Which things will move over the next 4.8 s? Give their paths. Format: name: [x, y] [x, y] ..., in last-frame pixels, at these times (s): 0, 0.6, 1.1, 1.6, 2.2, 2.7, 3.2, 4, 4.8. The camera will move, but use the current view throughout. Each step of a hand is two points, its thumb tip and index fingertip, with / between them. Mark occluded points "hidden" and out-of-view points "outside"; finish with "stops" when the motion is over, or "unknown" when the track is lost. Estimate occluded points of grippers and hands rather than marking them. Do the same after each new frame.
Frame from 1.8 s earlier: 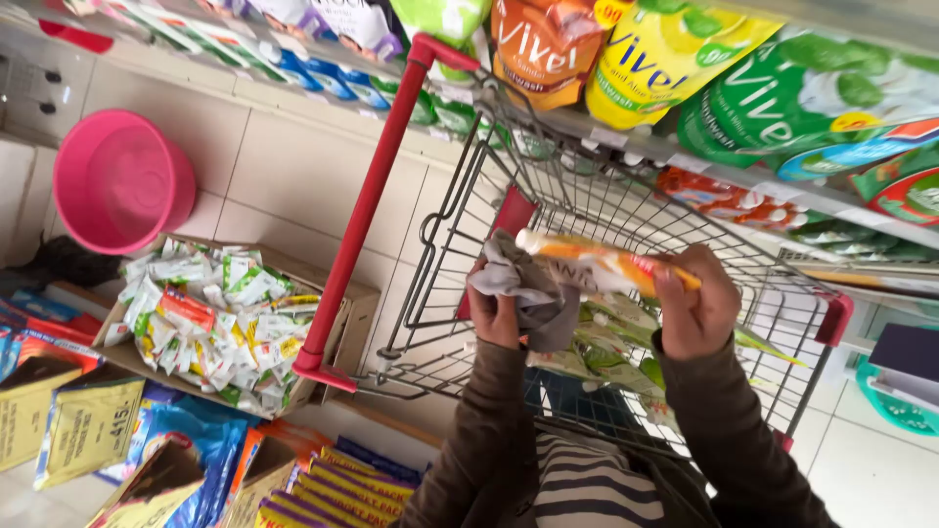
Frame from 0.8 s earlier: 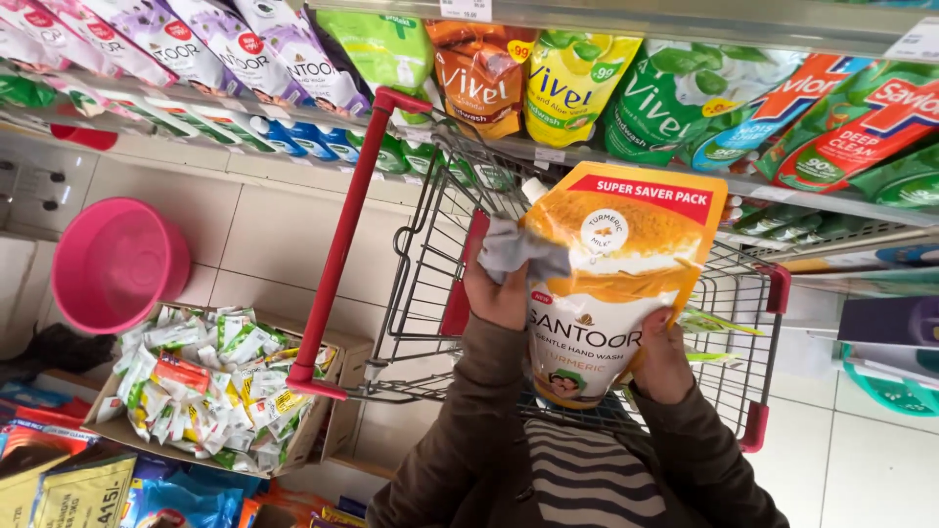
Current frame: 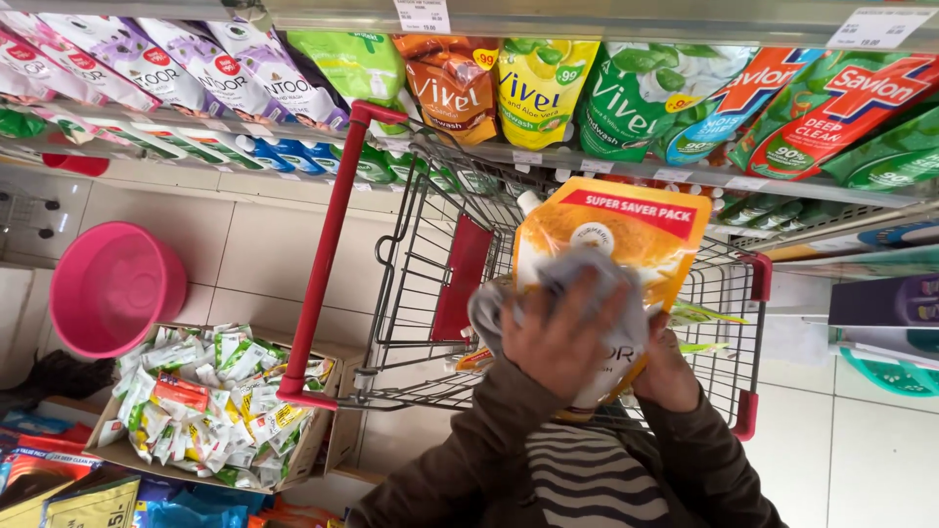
orange and white Santoor hand wash pouch: [602, 286] [584, 268] [620, 314] [671, 272] [667, 299] [692, 291] [640, 299] [728, 386] [694, 402]
grey cloth: [565, 301] [627, 287] [538, 267] [574, 362] [581, 278] [554, 353] [563, 325] [683, 303] [679, 287]
left hand: [615, 336]/[628, 293] [688, 341]/[721, 306] [555, 292]/[549, 243] [610, 401]/[634, 379] [593, 296]/[593, 263] [564, 369]/[562, 358] [583, 334]/[577, 323] [708, 341]/[722, 267] [673, 322]/[694, 273]
right hand: [660, 325]/[617, 308] [633, 346]/[612, 342] [660, 337]/[625, 315] [738, 305]/[688, 266] [749, 313]/[680, 273] [781, 304]/[722, 258] [713, 299]/[687, 283] [727, 351]/[730, 294] [707, 342]/[699, 325]

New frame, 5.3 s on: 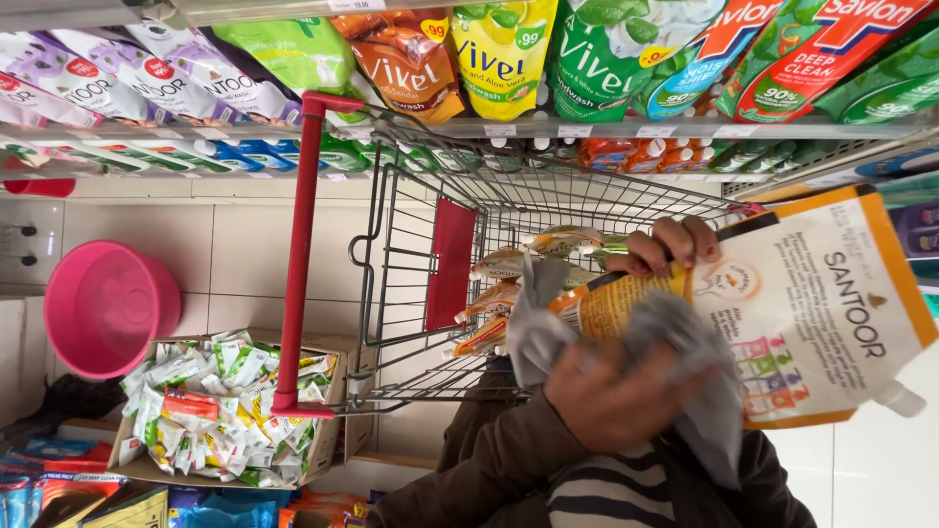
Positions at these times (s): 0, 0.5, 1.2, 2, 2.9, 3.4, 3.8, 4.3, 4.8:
orange and white Santoor hand wash pouch: [748, 315] [752, 322] [744, 306] [667, 293] [546, 267] outside outside outside outside
grey cloth: [646, 359] [561, 287] [612, 368] [462, 294] stops
left hand: [668, 395]/[717, 369] [559, 307]/[581, 295] [650, 400]/[668, 389] [589, 387]/[572, 285] [506, 291]/[521, 292] [329, 74]/[341, 57] outside outside outside
right hand: [718, 247]/[712, 266] [758, 233]/[751, 273] [757, 229]/[752, 245] [702, 242]/[693, 240] [560, 321]/[570, 252] [423, 96]/outside outside outside outside

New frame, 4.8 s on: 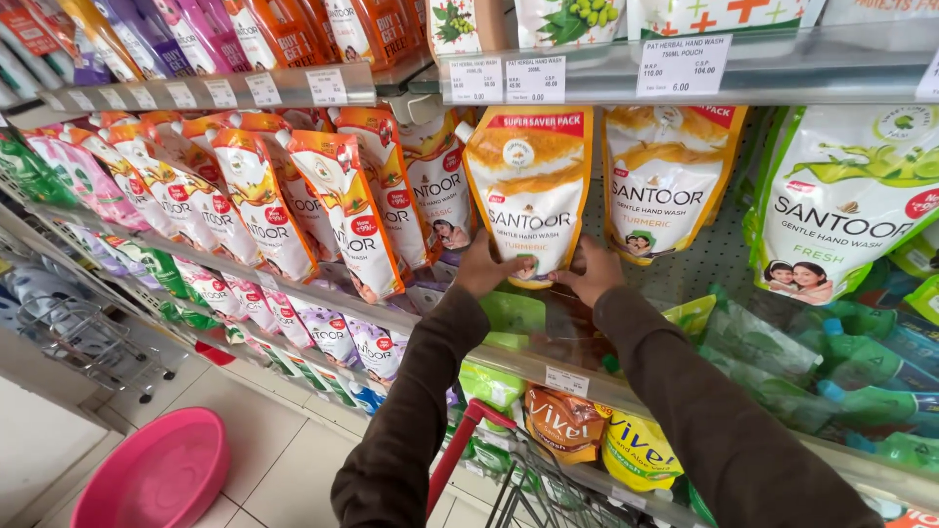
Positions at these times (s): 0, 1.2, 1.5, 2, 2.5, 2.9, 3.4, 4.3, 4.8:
left hand: [530, 263]/[508, 230] [551, 339]/[532, 314] outside/[578, 504] outside outside outside outside outside outside
right hand: [550, 276]/[566, 244] [584, 347]/[595, 304] outside/[685, 521] outside outside outside outside outside outside

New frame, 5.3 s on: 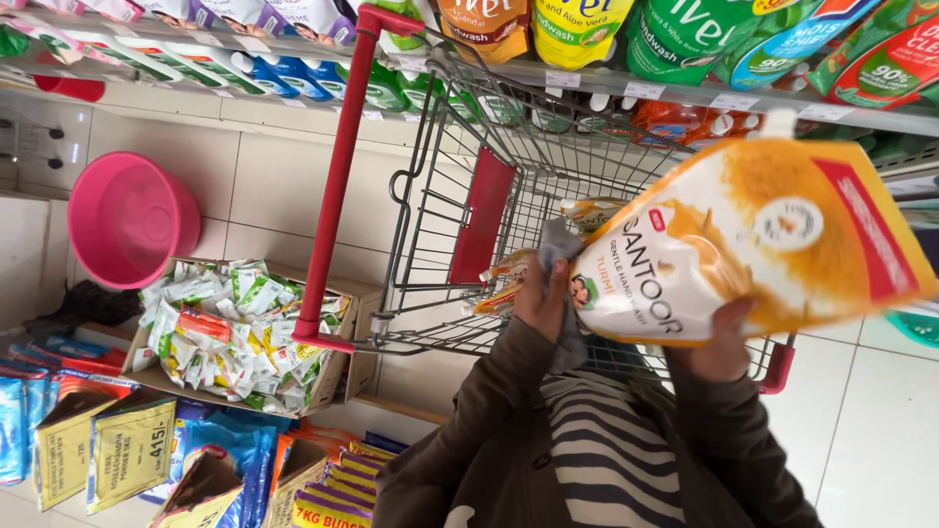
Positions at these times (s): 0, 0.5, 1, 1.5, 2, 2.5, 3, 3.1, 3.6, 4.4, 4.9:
orange and white Santoor hand wash pouch: [726, 246] [647, 236] [681, 240] [674, 247] [693, 242] [663, 266] [640, 243] [642, 247] [735, 238] [701, 315] [747, 337]
grey cloth: [560, 279] [641, 279] [617, 326] [601, 346] [509, 248] [588, 200] [538, 259] [546, 260] [732, 297] [628, 228] [639, 279]
left hand: [559, 264]/[559, 254] [712, 354]/[717, 300] [607, 370]/[607, 335] [610, 370]/[604, 365] [513, 287]/[481, 251] [598, 240]/[591, 232] [568, 277]/[554, 288] [584, 286]/[566, 287] [733, 382]/[755, 319] [623, 269]/[618, 252] [642, 335]/[641, 311]
right hand: [721, 319]/[689, 289] [718, 268]/[674, 243] [765, 260]/[720, 231] [759, 257]/[706, 220] [784, 254]/[717, 213] [735, 271]/[667, 240] [715, 234]/[679, 219] [713, 238]/[671, 233] [741, 338]/[743, 258] [690, 275]/[656, 256] [728, 264]/[686, 258]

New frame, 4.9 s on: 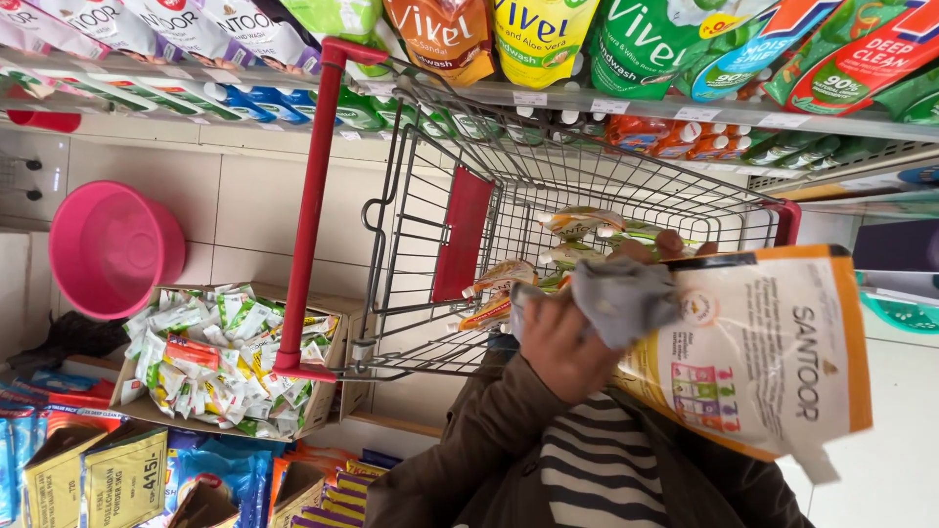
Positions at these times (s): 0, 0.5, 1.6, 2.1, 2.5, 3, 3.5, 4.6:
orange and white Santoor hand wash pouch: [726, 349] [727, 374] [747, 359] [757, 383] [776, 394] [752, 394] [750, 389] [592, 251]
grey cloth: [616, 298] [585, 267] [594, 369] [579, 249] [613, 289] [568, 281] [535, 285] [505, 287]
left hand: [624, 352]/[621, 328] [592, 299]/[584, 278] [573, 285]/[604, 286] [553, 257]/[594, 252] [607, 292]/[631, 300] [591, 297]/[583, 262] [561, 310]/[521, 274] [581, 317]/[573, 280]
right hand: [705, 275]/[664, 272] [737, 261]/[699, 280] [778, 299]/[736, 323] [804, 272]/[747, 305] [809, 277]/[751, 303] [837, 278]/[764, 315] [804, 268]/[742, 313] [602, 327]/[609, 286]

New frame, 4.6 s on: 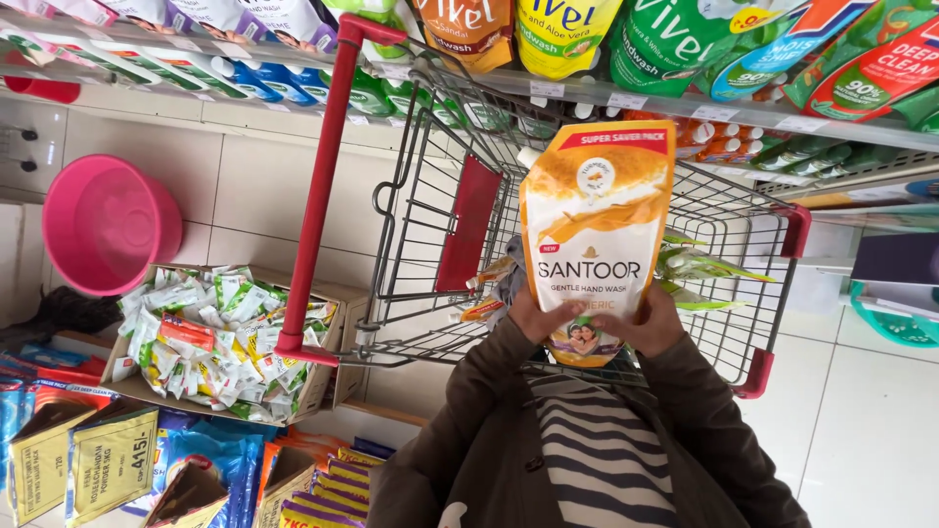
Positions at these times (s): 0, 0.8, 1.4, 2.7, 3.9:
orange and white Santoor hand wash pouch: [594, 242] [576, 219] [570, 219] outside outside
left hand: [580, 307]/[573, 271] [564, 299]/[547, 244] [558, 309]/[543, 254] [486, 49]/outside outside
right hand: [600, 319]/[609, 278] [586, 343]/[640, 247] [614, 342]/[629, 265] [528, 78]/outside outside

